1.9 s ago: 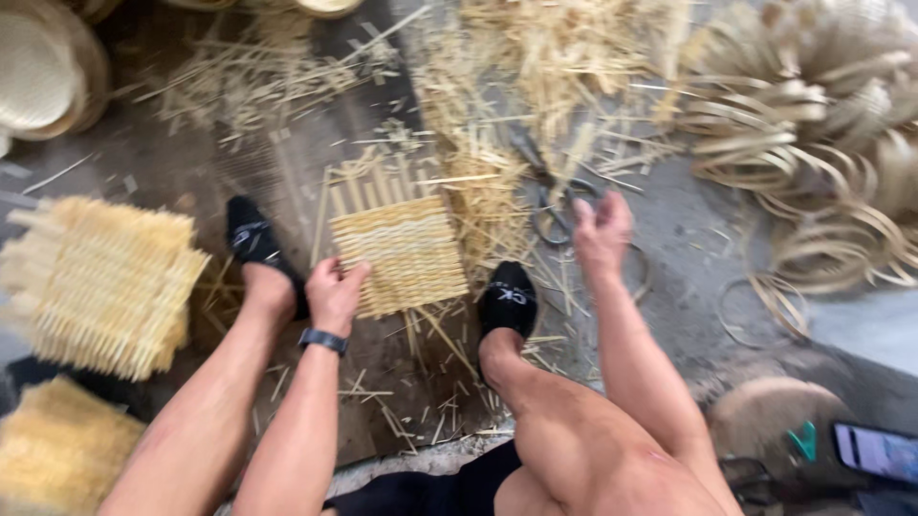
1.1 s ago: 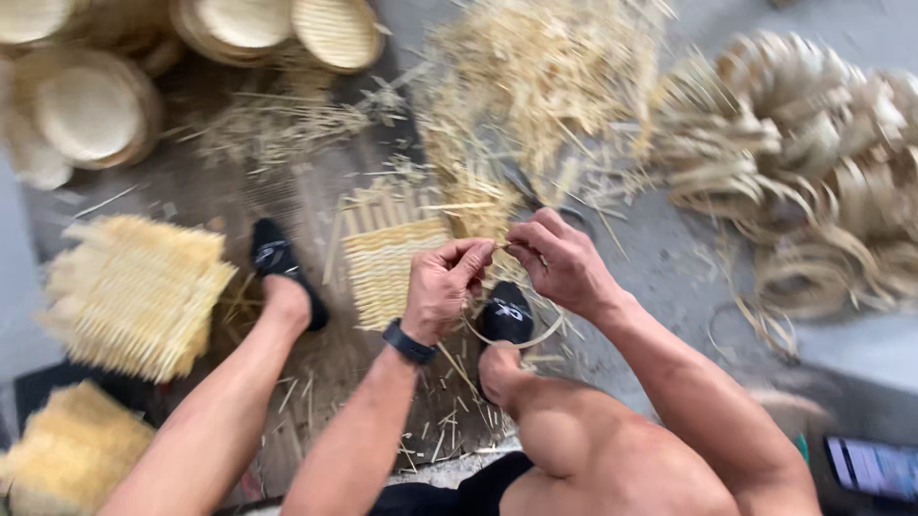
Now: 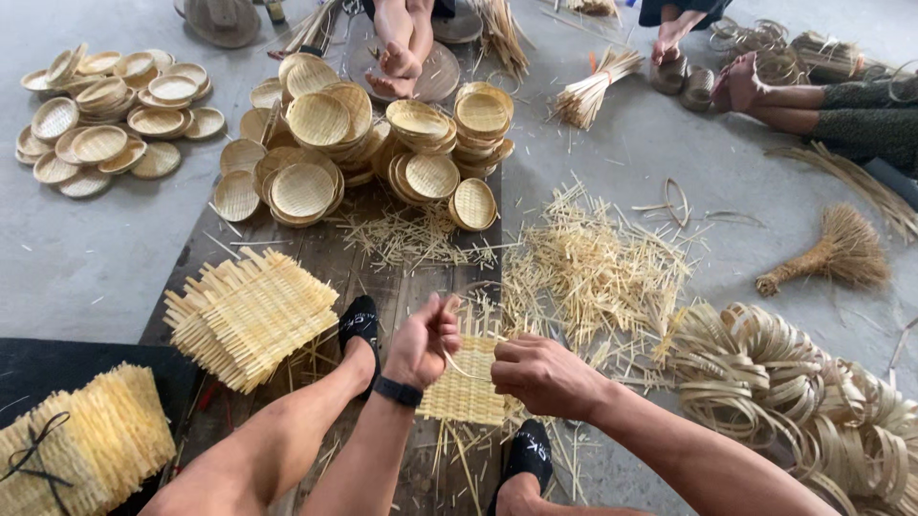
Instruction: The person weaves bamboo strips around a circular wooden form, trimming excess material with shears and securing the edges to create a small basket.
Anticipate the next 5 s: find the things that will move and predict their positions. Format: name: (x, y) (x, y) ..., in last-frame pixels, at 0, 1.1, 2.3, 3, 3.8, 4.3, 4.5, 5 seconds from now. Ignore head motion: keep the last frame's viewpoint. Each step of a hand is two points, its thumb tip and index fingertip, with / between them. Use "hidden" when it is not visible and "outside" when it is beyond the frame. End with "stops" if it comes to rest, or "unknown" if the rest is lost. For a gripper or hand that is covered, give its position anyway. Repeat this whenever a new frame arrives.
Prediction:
woven bamboo mat shaped into a small basket: (466, 378) (466, 378) (466, 378) (466, 378) (491, 344) stops
thin bamboo ring: (480, 331) (473, 346) (475, 365) (481, 362) (484, 351) (483, 350) (483, 349) hidden
left hand: (433, 292)/(453, 306) (444, 338)/(441, 334) (444, 352)/(436, 350) (453, 344)/(443, 341) (487, 324)/(487, 318) (488, 318)/(489, 313) (489, 318)/(489, 313) (486, 317)/(483, 318)
right hand: (493, 376)/(494, 378) (510, 347)/(513, 345) (508, 367)/(509, 364) (509, 359)/(513, 357) (496, 341)/(487, 355) (484, 345)/(480, 355) (485, 346)/(483, 356) (508, 338)/(513, 344)

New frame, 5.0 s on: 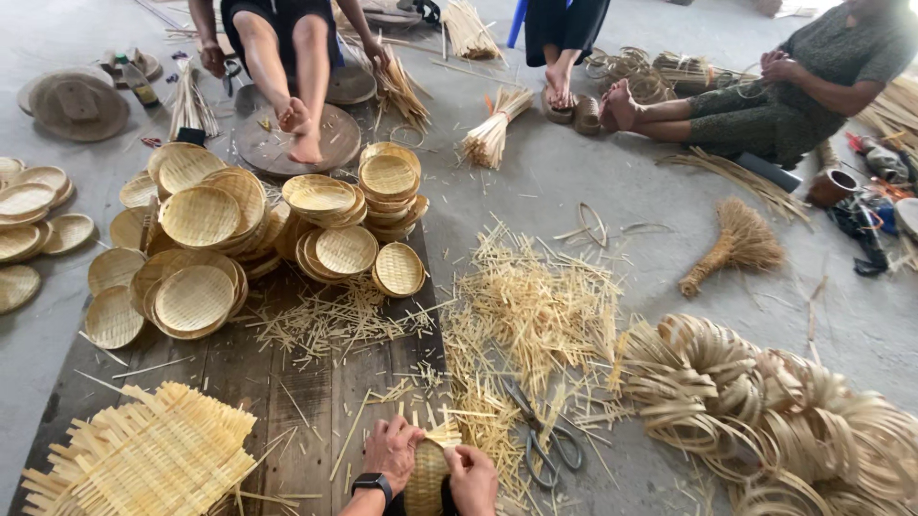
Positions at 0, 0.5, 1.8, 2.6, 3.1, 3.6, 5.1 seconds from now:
woven bamboo mat shaped into a small basket: (426, 467) (425, 478) (418, 456) (434, 482) (430, 466) (434, 487) (447, 496)
metal shears: (541, 436) (541, 436) (541, 436) (541, 436) (554, 472) outside (518, 493)
left hand: (421, 433)/(419, 434) (418, 439)/(411, 438) (400, 435)/(385, 425) (442, 512)/(423, 465) (451, 502)/(421, 463) outside/(437, 470) outside/(444, 479)
right hand: (449, 449)/(457, 454) (441, 447)/(453, 460) (517, 402)/(509, 417) outside outside/(580, 486) outside (540, 510)/(544, 493)

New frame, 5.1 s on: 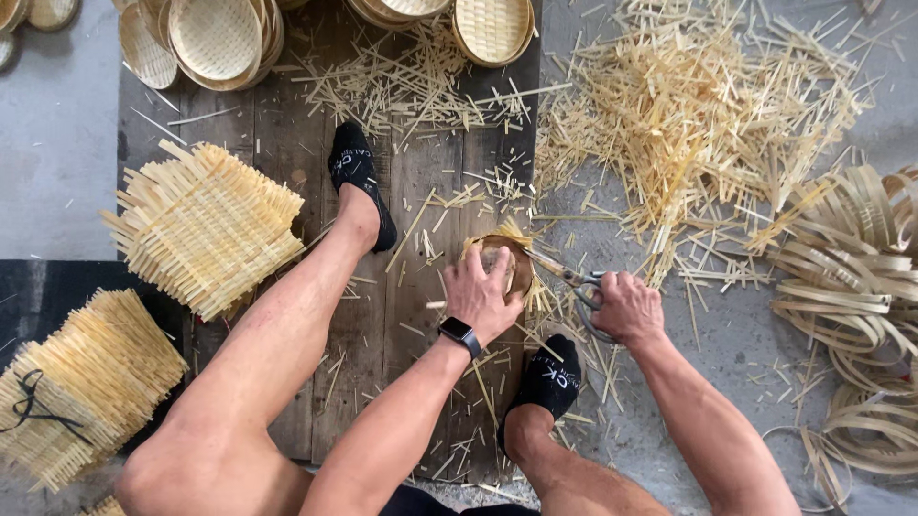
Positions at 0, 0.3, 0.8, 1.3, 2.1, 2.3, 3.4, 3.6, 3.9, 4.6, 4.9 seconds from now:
woven bamboo mat shaped into a small basket: (501, 267) (500, 271) (501, 270) (495, 271) (497, 282) (501, 283) (492, 281) stops
metal shears: (578, 284) (572, 279) (583, 272) (584, 282) (569, 284) (576, 289) (558, 283) (562, 283) (552, 274) (564, 277) (553, 273)
left hand: (512, 299)/(502, 251) (502, 291)/(516, 257) (499, 294)/(519, 261) (519, 294)/(480, 259) (512, 312)/(508, 265) (506, 315)/(517, 269) (493, 311)/(509, 263) (498, 309)/(508, 265) (483, 307)/(515, 274) (499, 311)/(513, 282) (494, 310)/(511, 287)
right hand: (596, 299)/(609, 285) (587, 295)/(605, 285) (602, 290)/(613, 281) (593, 305)/(612, 293) (581, 307)/(602, 292) (583, 311)/(604, 295) (576, 307)/(597, 279) (588, 307)/(599, 287) (576, 301)/(593, 280) (594, 297)/(604, 291) (575, 295)/(592, 275)

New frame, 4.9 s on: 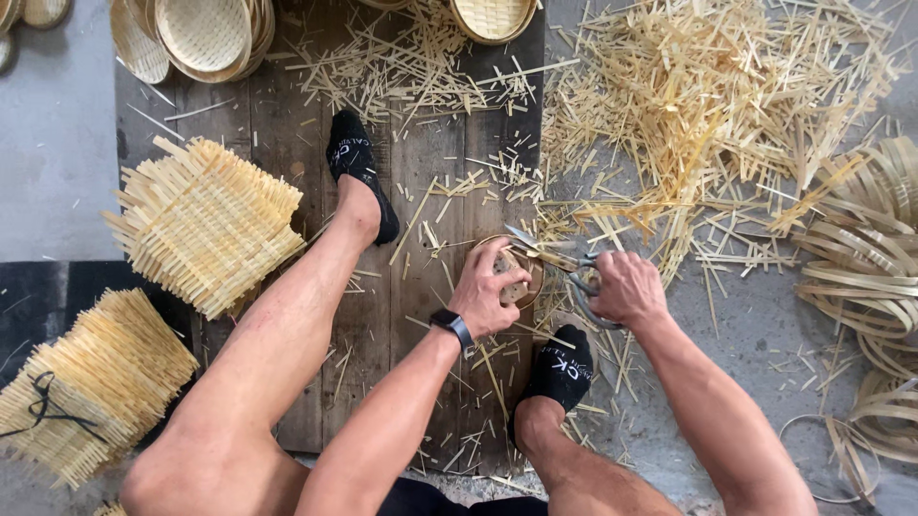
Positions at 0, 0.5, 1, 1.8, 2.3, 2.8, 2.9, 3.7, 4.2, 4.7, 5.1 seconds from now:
woven bamboo mat shaped into a small basket: (503, 271) (509, 274) (523, 277) (528, 250) (529, 241) (523, 232) (521, 229) (516, 215) (552, 218) (539, 228) (452, 116)
round wooden form: (506, 274) (508, 278) (518, 279) (528, 247) (528, 247) (523, 228) (521, 225) (516, 212) (549, 232) (542, 249) (567, 250)
metal shears: (569, 267) (578, 271) (674, 228) stops
left hand: (508, 303)/(525, 279) (510, 306)/(529, 288) (509, 237)/(501, 237) (519, 209)/(514, 208) (481, 164)/(483, 163) (387, 79)/(395, 77) (384, 76)/(393, 73) (441, 129)/(447, 115) (546, 199)/(543, 179) (540, 206)/(540, 198) (405, 55)/(413, 85)
right hand: (591, 285)/(609, 265) (594, 291)/(615, 278) (588, 280)/(602, 264) (555, 232)/(559, 238) (610, 201)/(598, 202) (550, 232)/(549, 241) (544, 233)/(549, 244) (539, 225)/(541, 232) (534, 226)/(558, 208) (541, 245)/(554, 225) (581, 245)/(583, 223)

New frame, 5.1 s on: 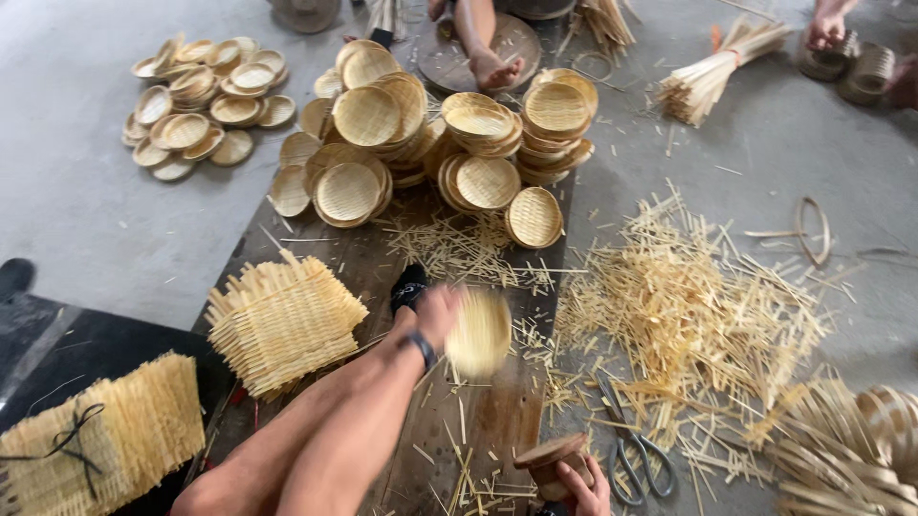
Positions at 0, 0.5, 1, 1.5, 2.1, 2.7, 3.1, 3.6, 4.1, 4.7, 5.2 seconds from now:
woven bamboo mat shaped into a small basket: (478, 331) (443, 132) stops
round wooden form: (552, 463) (532, 452) (509, 424) (511, 401) (506, 413) (506, 413) (506, 413) hidden hidden hidden hidden
square woven bamboo mat: hidden hidden hidden (304, 288) (271, 234) (292, 298) (323, 234) (527, 421) (516, 418) (529, 428) (529, 428)
left hand: (458, 286)/(456, 305) (513, 399)/(512, 411) (407, 350)/(405, 316) (326, 323)/(319, 288) (317, 310)/(301, 267) (307, 350)/(306, 323) (339, 329)/(342, 294) (492, 437)/(481, 403) (479, 421)/(478, 410) (452, 387)/(440, 371) (452, 385)/(445, 371)
right hand: (564, 465)/(566, 447) (558, 455)/(552, 440) (533, 431)/(526, 424) (537, 422)/(527, 428) (535, 438)/(523, 437) (534, 453)/(528, 458) (567, 449)/(548, 445) (553, 445)/(554, 444) (551, 446)/(556, 452) outside outside

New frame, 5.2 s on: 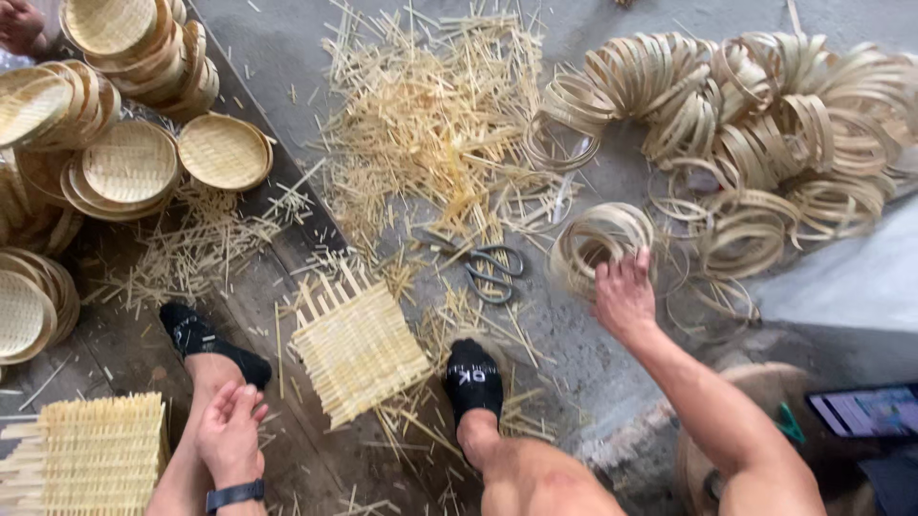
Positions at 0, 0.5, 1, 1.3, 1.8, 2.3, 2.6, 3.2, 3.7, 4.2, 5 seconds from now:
bunch of bamboo rings: (602, 249) (602, 290) (587, 330) stops
thin bamboo ring: hidden hidden (396, 363) (364, 446) (319, 515) (155, 439) (242, 458) (287, 441) (288, 407) (364, 362) (367, 354)
left hand: (249, 393)/(235, 386) (247, 387)/(237, 380) (350, 350)/(371, 340) (306, 387)/(319, 404) (148, 425)/(222, 484) (33, 480)/(92, 456) (132, 441)/(160, 469) (213, 415)/(228, 441) (228, 402)/(248, 414) (331, 376)/(327, 374) (336, 365)/(330, 363)
right hand: (597, 302)/(613, 270) (602, 323)/(599, 310) (413, 436)/(396, 418) (315, 417)/(296, 404) (222, 487)/(245, 475) (202, 374)/(196, 391) (252, 374)/(245, 404) (288, 369)/(302, 402) (309, 373)/(325, 386) (391, 339)/(392, 322) (390, 330)/(394, 320)

